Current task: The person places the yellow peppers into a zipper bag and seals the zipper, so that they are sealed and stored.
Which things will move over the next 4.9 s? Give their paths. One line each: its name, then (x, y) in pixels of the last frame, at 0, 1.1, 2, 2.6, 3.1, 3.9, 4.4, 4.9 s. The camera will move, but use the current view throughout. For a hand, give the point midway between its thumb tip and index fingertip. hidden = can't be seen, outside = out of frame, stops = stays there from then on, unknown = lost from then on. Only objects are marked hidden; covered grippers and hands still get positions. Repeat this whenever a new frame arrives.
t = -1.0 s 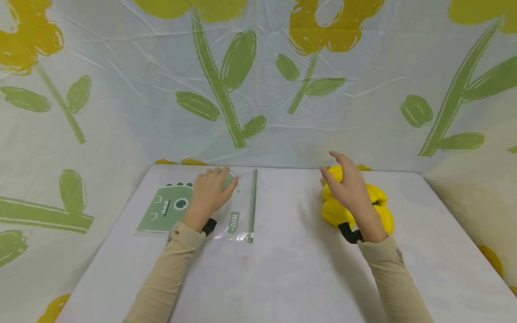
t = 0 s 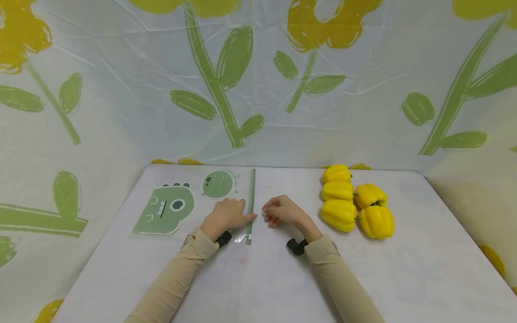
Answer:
yellow bell pepper: (338, 215) (338, 215) (338, 215) (338, 215) (338, 215) (334, 216) (332, 217) (330, 199)
right hand: (264, 213) (257, 216) (254, 214) (255, 213) (307, 187) (341, 208) (337, 215) (334, 199)

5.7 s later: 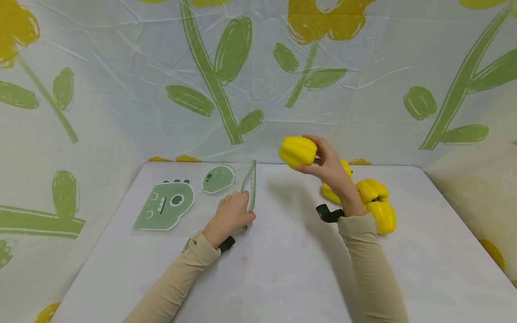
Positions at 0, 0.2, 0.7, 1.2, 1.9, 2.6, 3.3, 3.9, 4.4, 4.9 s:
yellow bell pepper: (297, 152) (287, 150) (264, 179) (257, 186) (251, 182) (245, 180) (241, 181) (237, 180) stops
right hand: (303, 152) (293, 153) (270, 180) (261, 188) (254, 181) (254, 182) (257, 181) (303, 161) (348, 169) (343, 187)

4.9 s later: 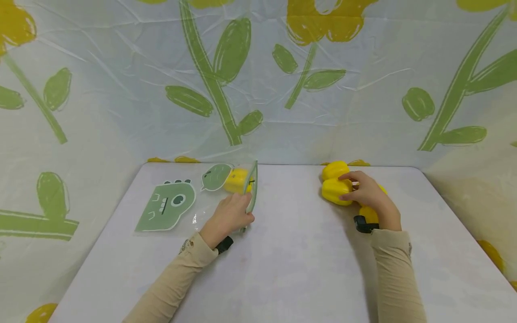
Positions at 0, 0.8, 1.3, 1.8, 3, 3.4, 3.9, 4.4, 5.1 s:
yellow bell pepper: (337, 191) (329, 196) (317, 172) (281, 164) (262, 181) (256, 182) (248, 182) (244, 184) (234, 181)
right hand: (342, 188) (331, 194) (320, 172) (286, 166) (268, 181) (260, 183) (254, 182) (258, 185) (250, 185)

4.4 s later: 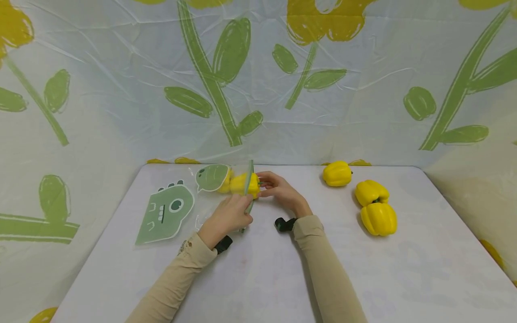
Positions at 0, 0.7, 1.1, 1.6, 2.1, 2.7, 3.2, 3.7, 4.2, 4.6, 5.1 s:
clear zipper bag with green dinosaur print: (195, 200) (196, 199) (196, 200) (204, 195) (208, 197) stops
yellow bell pepper: (245, 186) (235, 183) (242, 181) stops
yellow bell pepper: (337, 174) (337, 174) (337, 174) (337, 174) (337, 174) (337, 174) (332, 176) (325, 182) (299, 183) (270, 193) (254, 195)
left hand: (248, 214) (246, 217) (246, 216) (254, 217) (261, 213) stops
right hand: (258, 185) (250, 186) (253, 187) (265, 185) (272, 180) (337, 157) (333, 172) (324, 181) (299, 184) (268, 195) (263, 196)

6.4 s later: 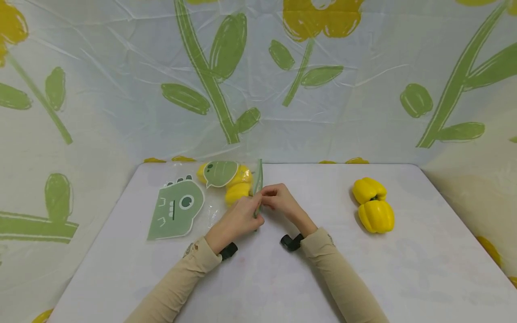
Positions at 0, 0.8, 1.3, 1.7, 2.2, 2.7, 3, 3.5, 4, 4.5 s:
yellow bell pepper: (369, 190) (369, 190) (369, 190) (367, 188) (372, 157) (337, 137) (305, 151) (275, 186) (265, 194) (263, 194)
right hand: (259, 199) (305, 166) (373, 171) (371, 186) (372, 155) (336, 136) (304, 154) (277, 188) (268, 194) (270, 195)

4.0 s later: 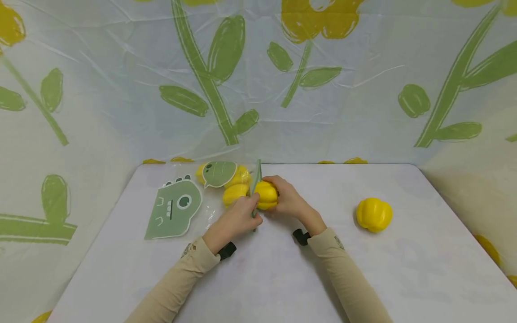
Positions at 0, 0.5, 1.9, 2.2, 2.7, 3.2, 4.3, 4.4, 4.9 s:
yellow bell pepper: (264, 196) (262, 196) (247, 193) (245, 194) (244, 195) (237, 189) stops
right hand: (267, 195) (270, 196) (258, 196) (259, 197) (262, 199) (259, 199) (258, 184) (258, 181) (271, 179)

